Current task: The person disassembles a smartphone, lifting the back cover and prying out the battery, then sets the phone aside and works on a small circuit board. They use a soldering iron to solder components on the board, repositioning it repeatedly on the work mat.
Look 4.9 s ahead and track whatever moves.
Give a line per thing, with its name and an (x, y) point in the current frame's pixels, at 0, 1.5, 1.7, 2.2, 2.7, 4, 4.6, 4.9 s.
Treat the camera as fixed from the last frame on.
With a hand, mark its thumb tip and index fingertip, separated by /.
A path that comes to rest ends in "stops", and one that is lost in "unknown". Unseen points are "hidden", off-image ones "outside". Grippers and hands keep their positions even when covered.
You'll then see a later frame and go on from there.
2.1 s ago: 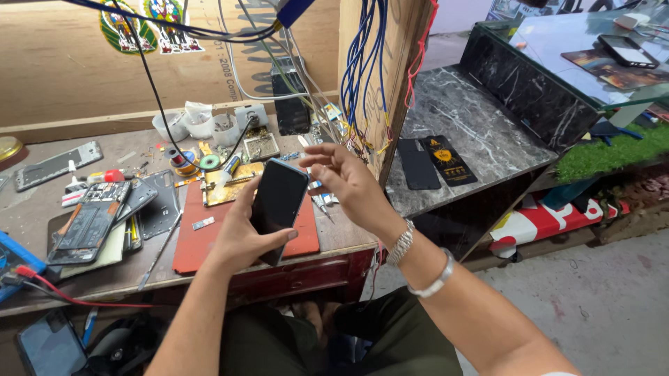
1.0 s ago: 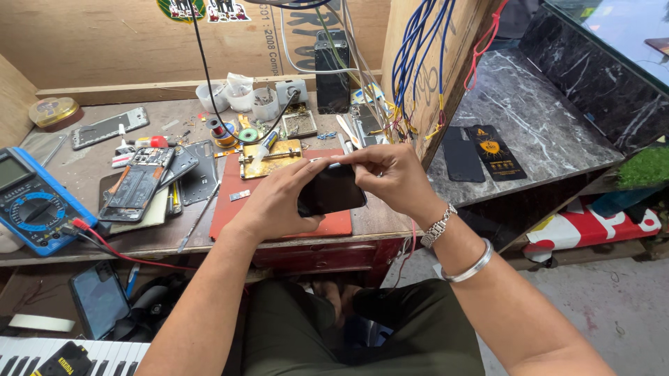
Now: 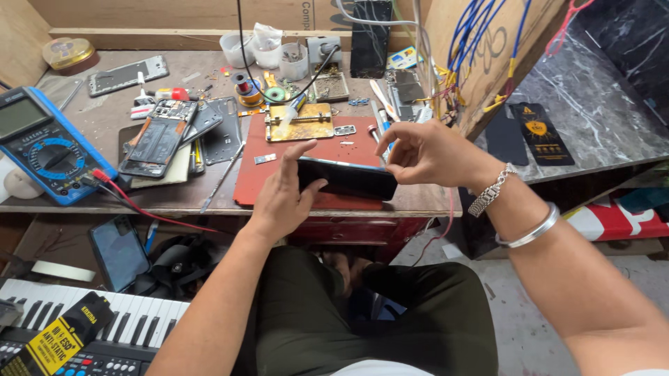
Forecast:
black smartphone: (347, 179) (343, 181) (342, 181) (342, 181) (340, 184) (325, 154) (304, 157) (317, 162)
left hand: (323, 182)/(310, 136) (318, 183)/(303, 145) (318, 184)/(302, 144) (320, 183)/(299, 138) (318, 184)/(286, 125) (307, 154)/(256, 120) (328, 176)/(275, 128) (342, 188)/(292, 130)
right hand: (396, 174)/(386, 157) (342, 168)/(359, 150) (336, 167)/(356, 148) (325, 166)/(341, 150) (303, 164)/(307, 149) (343, 174)/(349, 164) (335, 167)/(341, 135) (337, 150)/(329, 124)

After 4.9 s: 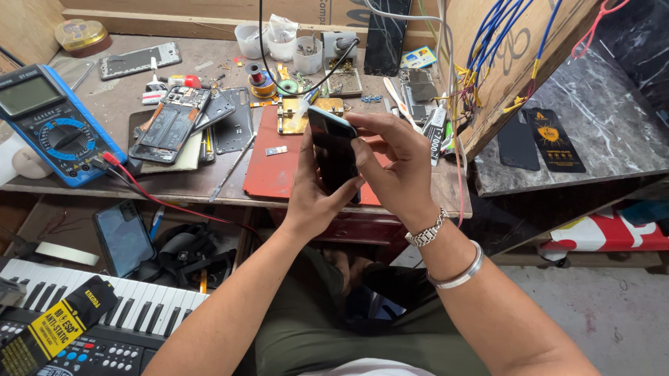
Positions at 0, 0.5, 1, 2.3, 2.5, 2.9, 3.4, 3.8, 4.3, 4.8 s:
black smartphone: (334, 154) (334, 152) (337, 157) (351, 163) (351, 162) (354, 167) (354, 170) (307, 149) (296, 146) (303, 148)
left hand: (358, 182)/(310, 121) (360, 178)/(312, 118) (362, 186)/(316, 123) (370, 195)/(329, 130) (370, 194)/(329, 133) (370, 197)/(325, 136) (371, 201)/(332, 137) (313, 162)/(305, 119) (265, 142)/(316, 121) (277, 149)/(317, 124)
right hand: (358, 142)/(352, 115) (365, 139)/(356, 113) (362, 138)/(361, 134) (358, 137)/(325, 104) (347, 131)/(335, 116) (333, 132)/(349, 124) (330, 138)/(345, 129) (334, 93)/(337, 89) (354, 189)/(352, 182) (312, 206)/(331, 169)

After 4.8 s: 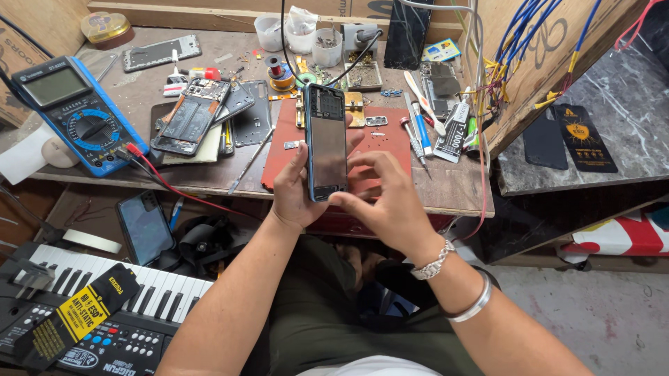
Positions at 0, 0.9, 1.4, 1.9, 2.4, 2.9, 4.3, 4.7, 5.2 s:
blue-edged phone back frame: (326, 142) (334, 139) (346, 134) (373, 134) (395, 136) (451, 129) (419, 114) stops
left hand: (299, 142)/(339, 118) (302, 142)/(341, 121) (295, 141)/(341, 124) (298, 141)/(339, 120) (297, 143)/(341, 118) (293, 141)/(333, 114) (297, 143)/(337, 119) (297, 144)/(332, 132) (301, 148)/(345, 136)
right hand: (332, 201)/(353, 164) (329, 198)/(348, 155) (347, 195)/(361, 155) (398, 176)/(389, 150) (441, 163)/(406, 155) (473, 188)/(476, 157) (364, 157)/(367, 152) (338, 153)/(338, 127) (354, 131)/(353, 121)

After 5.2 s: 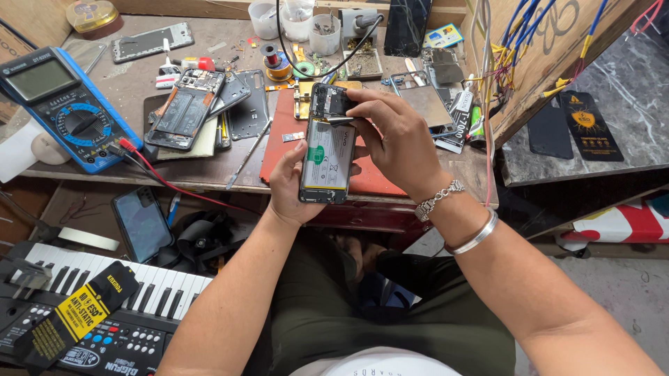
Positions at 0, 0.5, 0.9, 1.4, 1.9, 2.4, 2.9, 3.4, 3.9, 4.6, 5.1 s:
left hand: (300, 141)/(347, 128) (297, 144)/(338, 132) (297, 140)/(342, 126) (298, 138)/(345, 125) (296, 140)/(345, 119) (294, 133)/(344, 113) (292, 129)/(339, 108) (292, 129)/(338, 110) (292, 128)/(335, 107) (291, 128)/(337, 109) (297, 131)/(341, 114)
right hand: (356, 123)/(355, 113) (353, 141)/(353, 124) (362, 166)/(368, 159) (353, 174)/(349, 151) (368, 153)/(364, 132) (420, 149)/(424, 140) (440, 155)/(447, 154) (431, 159)/(434, 156) (410, 166)/(417, 164) (337, 201)/(346, 181) (336, 201)/(349, 180)

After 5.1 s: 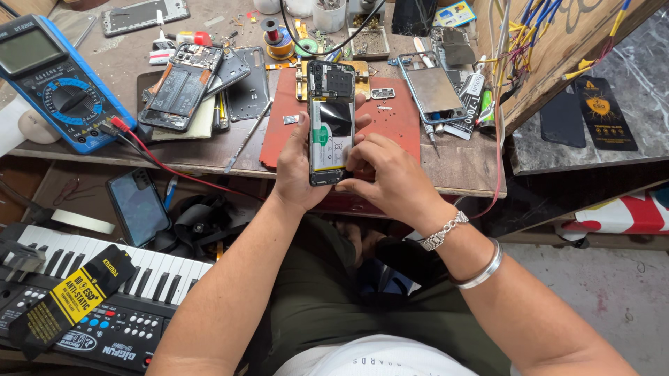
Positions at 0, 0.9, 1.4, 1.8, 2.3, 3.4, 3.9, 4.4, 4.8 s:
small black speaker module: (327, 178) (328, 175) (329, 174) (329, 173) (332, 177) (401, 151) (421, 139) (419, 129) (415, 123)
left hand: (300, 112)/(347, 94) (298, 109)/(345, 93) (293, 107)/(338, 91) (292, 108)/(340, 89) (296, 112)/(344, 95) (291, 112)/(330, 89) (290, 113)/(329, 90) (290, 112)/(329, 88) (287, 107)/(327, 84)
right hand: (340, 187)/(354, 165) (344, 183)/(352, 169) (362, 163)/(356, 159) (369, 165)/(379, 153) (352, 172)/(387, 160) (423, 157)/(439, 145) (427, 147)/(432, 149) (419, 137)/(421, 136) (415, 139)/(408, 131)

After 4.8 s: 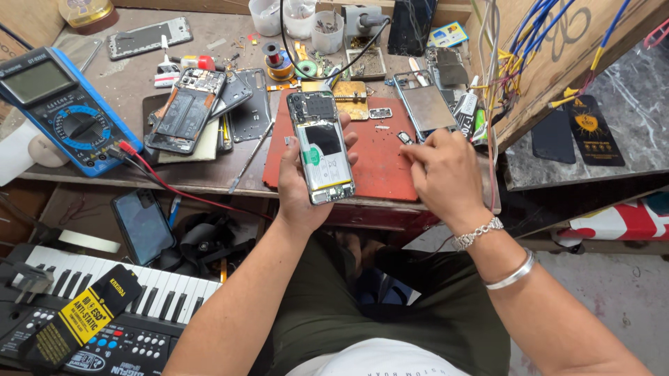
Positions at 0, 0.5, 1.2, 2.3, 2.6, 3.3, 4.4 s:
black smartphone: (321, 147) (320, 143) (315, 137) (334, 141) stops
left hand: (290, 136)/(328, 112) (290, 131)/(326, 108) (286, 128)/(319, 100) (298, 128)/(346, 113) (299, 130)/(347, 117) (300, 131)/(345, 115) (316, 138)/(328, 121)
right hand: (412, 161)/(405, 154) (399, 211)/(388, 204) (371, 225)/(370, 217) (363, 181)/(362, 168) (362, 181)/(363, 171) (364, 177)/(364, 169) (368, 183)/(374, 183)

